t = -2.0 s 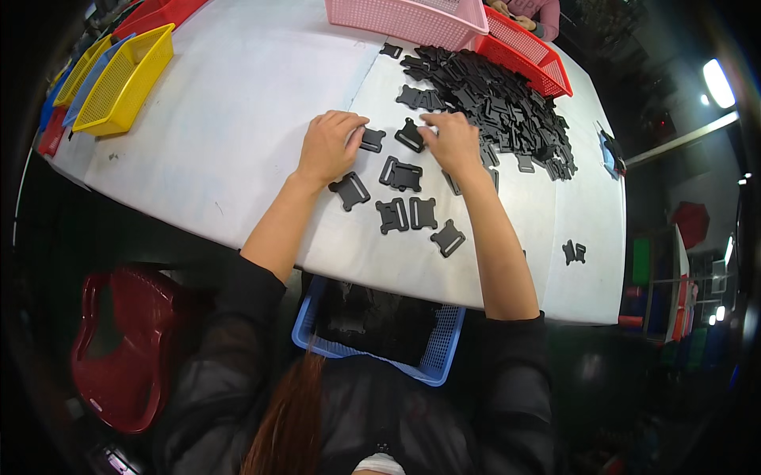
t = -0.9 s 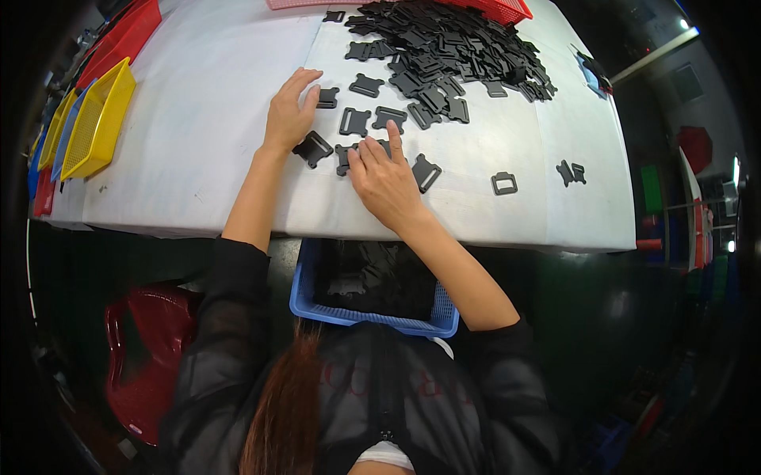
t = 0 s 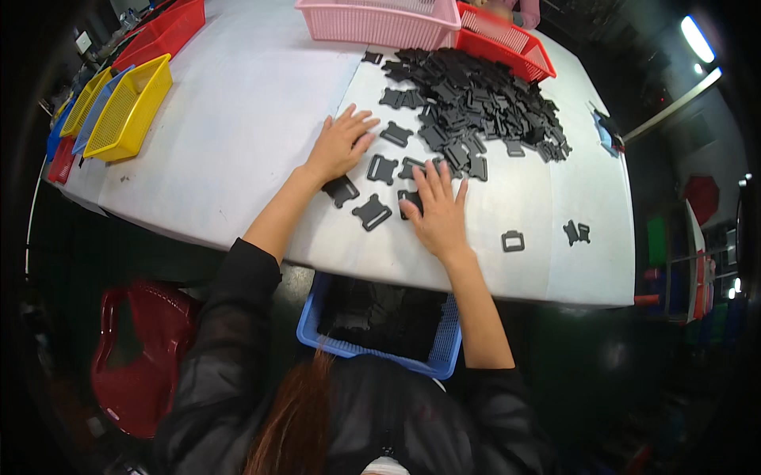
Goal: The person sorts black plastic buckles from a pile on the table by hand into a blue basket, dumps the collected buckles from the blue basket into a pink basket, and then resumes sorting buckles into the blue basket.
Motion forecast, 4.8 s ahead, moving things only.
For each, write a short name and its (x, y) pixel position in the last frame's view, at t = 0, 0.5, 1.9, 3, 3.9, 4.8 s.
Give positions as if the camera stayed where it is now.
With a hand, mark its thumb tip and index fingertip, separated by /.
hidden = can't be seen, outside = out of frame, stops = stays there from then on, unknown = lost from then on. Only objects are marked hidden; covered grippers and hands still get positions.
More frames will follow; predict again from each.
black plastic buckle: (396, 134) (396, 165) hidden hidden hidden hidden
black plastic buckle: (340, 190) (349, 234) hidden hidden hidden hidden
black plastic buckle: (382, 169) (387, 191) hidden hidden hidden hidden
black plastic buckle: (411, 169) (409, 190) hidden hidden hidden hidden
left hand: (369, 141)/(372, 124) (380, 178)/(389, 163) (413, 163)/(416, 148) (403, 189)/(420, 162) (367, 233)/(368, 199) (364, 228)/(367, 200)
right hand: (403, 207)/(417, 175) (394, 218)/(409, 185) (429, 155)/(430, 141) (438, 241)/(443, 227) (426, 195)/(431, 181) (442, 170)/(453, 155)

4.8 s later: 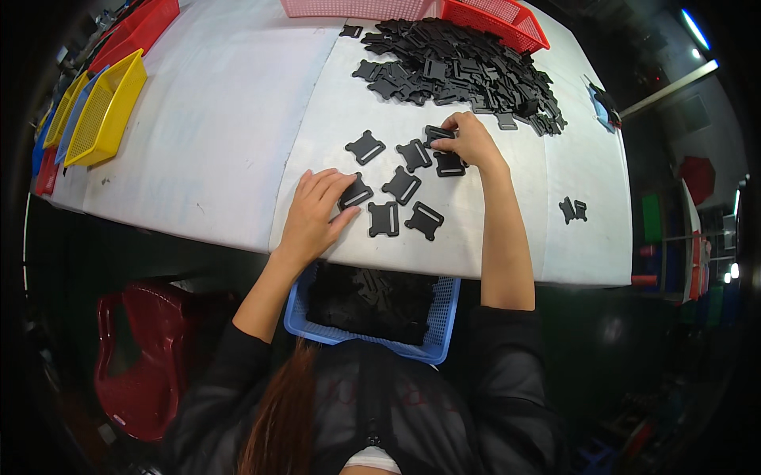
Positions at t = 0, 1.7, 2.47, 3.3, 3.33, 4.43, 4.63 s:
black plastic buckle: (439, 135) (419, 131) hidden hidden hidden hidden hidden
black plastic buckle: (449, 164) (436, 183) hidden hidden hidden hidden hidden
black plastic buckle: hidden hidden hidden (381, 166) (379, 171) (363, 179) (363, 179)
left hand: (352, 208)/(353, 178) (382, 157)/(382, 129) (366, 86)/(356, 70) (375, 173)/(388, 148) (376, 189)/(390, 165) (362, 153)/(371, 133) (386, 172)/(389, 152)
right hand: (435, 143)/(447, 126) (429, 138)/(426, 122) (461, 132)/(473, 118) (442, 162)/(455, 134) (443, 165)/(455, 137) (415, 145)/(406, 130) (438, 140)/(428, 117)

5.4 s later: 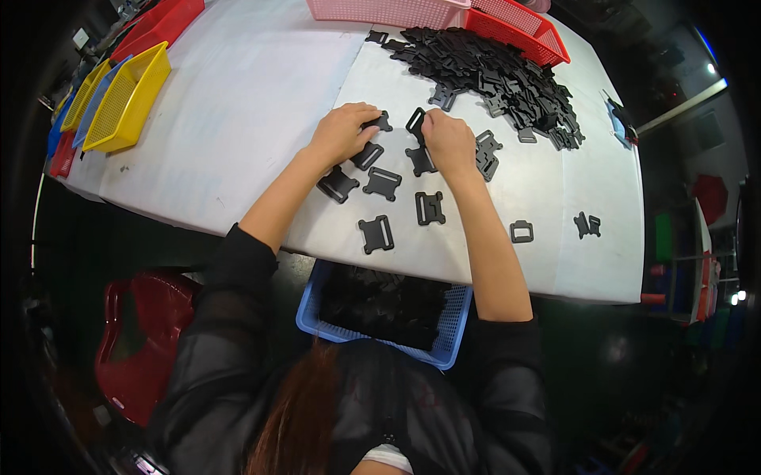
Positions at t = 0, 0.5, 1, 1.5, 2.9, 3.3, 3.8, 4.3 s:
black plastic buckle: (382, 183) (382, 183) (382, 183) (380, 207) hidden hidden hidden hidden
black plastic buckle: (378, 121) (363, 135) (363, 135) (366, 164) hidden hidden hidden hidden
black plastic buckle: (417, 123) (411, 137) (411, 137) (390, 161) hidden hidden hidden hidden
black plastic buckle: hidden hidden hidden hidden (425, 153) (418, 143) (435, 196) (435, 196)
black plastic buckle: hidden hidden hidden hidden (450, 139) (450, 139) (451, 138) (407, 141)
black plastic buckle: hidden hidden hidden hidden (460, 157) (459, 157) (459, 157) (440, 163)
left hand: (374, 126)/(376, 113) (310, 180)/(312, 158) (315, 197)/(317, 174) (371, 197)/(365, 163) (371, 227)/(366, 195) (351, 185)/(355, 175) (435, 138)/(440, 122) (403, 134)/(404, 129)
right hand: (422, 125)/(425, 128) (425, 210)/(439, 190) (437, 198)/(444, 188) (386, 208)/(400, 171) (429, 198)/(431, 180) (422, 151)/(418, 138) (453, 164)/(466, 153) (459, 155)/(464, 154)

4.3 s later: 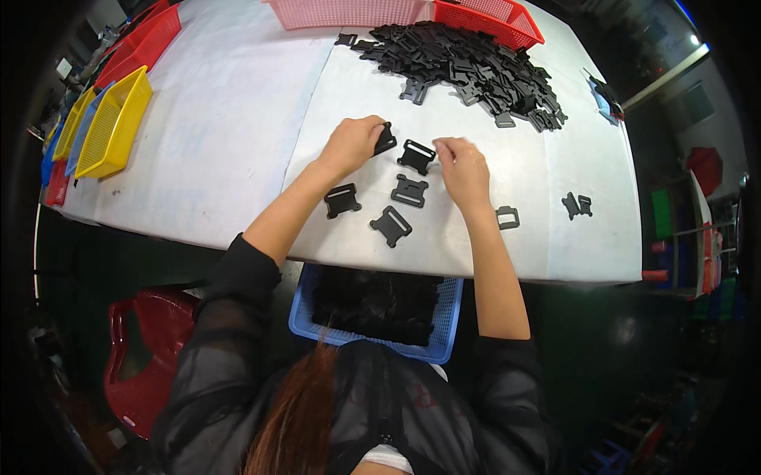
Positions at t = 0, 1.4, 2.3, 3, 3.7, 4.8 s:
black plastic buckle: (390, 226) (390, 226) (375, 256) hidden hidden hidden
black plastic buckle: (409, 191) (409, 191) (370, 234) hidden hidden hidden
black plastic buckle: (383, 139) (361, 146) hidden hidden hidden hidden
black plastic buckle: hidden (395, 125) (377, 191) hidden hidden hidden
left hand: (378, 132)/(379, 127) (379, 102)/(377, 101) (371, 205)/(373, 178) (411, 126)/(418, 141) (434, 160)/(433, 111) (356, 231)/(364, 208)
right hand: (436, 147)/(442, 146) (452, 177)/(454, 165) (390, 216)/(385, 188) (565, 110)/(576, 116) (451, 100)/(462, 92) (405, 231)/(406, 207)

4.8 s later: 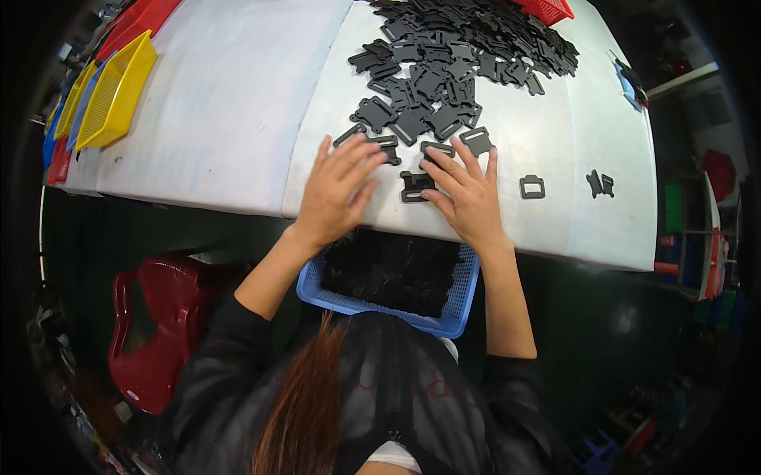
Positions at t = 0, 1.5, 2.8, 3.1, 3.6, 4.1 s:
black plastic buckle: hidden (352, 191) (369, 204) hidden hidden hidden
black plastic buckle: (383, 150) (346, 138) (357, 161) (351, 201) hidden hidden
black plastic buckle: (417, 186) (392, 160) (391, 162) (400, 210) hidden hidden
black plastic buckle: (438, 154) (432, 149) (429, 172) (433, 212) hidden hidden
black plastic buckle: (477, 142) (477, 142) (456, 167) (463, 197) hidden hidden
left hand: (375, 190)/(385, 165) (345, 142)/(347, 122) (374, 196)/(375, 154) (378, 239)/(389, 205) (377, 179)/(386, 151) (358, 141)/(366, 116)
right hand: (427, 193)/(429, 167) (402, 173)/(395, 156) (421, 190)/(439, 157) (429, 232)/(436, 199) (412, 181)/(416, 145) (419, 145)/(424, 110)

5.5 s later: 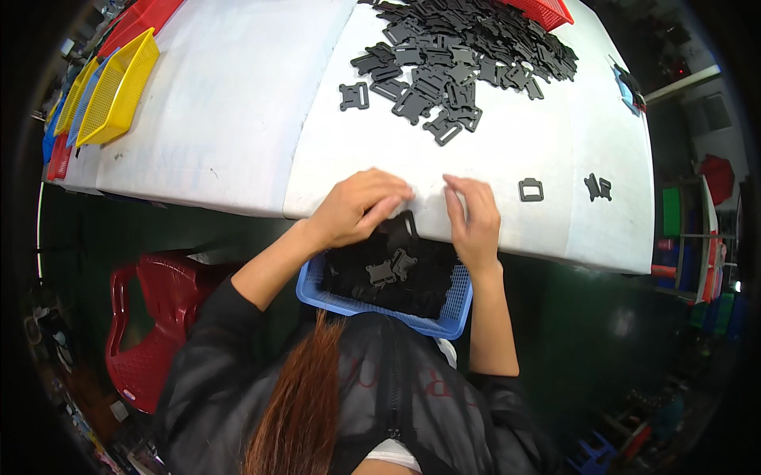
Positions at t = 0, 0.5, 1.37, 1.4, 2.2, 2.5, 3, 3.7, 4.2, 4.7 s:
black plastic buckle: (354, 96) (354, 96) (361, 100) (362, 106) (362, 142) stops
black plastic buckle: hidden hidden hidden hidden hidden (463, 102) (508, 91) (494, 113) stops
black plastic buckle: hidden hidden hidden hidden hidden (462, 95) (462, 95) (460, 110) (462, 116) (462, 116)
black plastic buckle: hidden hidden hidden hidden hidden hidden (468, 121) (470, 120) (497, 164) hidden
left hand: (396, 196)/(410, 186) (380, 136)/(376, 119) (357, 115)/(355, 103) (358, 119)/(357, 109) (390, 118)/(394, 98) (380, 80)/(381, 81) (373, 79)/(378, 72) (364, 82)/(370, 79) (382, 156)/(386, 126) (371, 139)/(366, 101)
right hand: (447, 193)/(447, 174) (437, 182)/(446, 161) (428, 124)/(422, 105) (430, 124)/(424, 105) (445, 94)/(442, 85) (459, 114)/(475, 103) (501, 107)/(512, 103) (476, 123)/(482, 108) (498, 158)/(503, 144) (476, 147)/(495, 123)

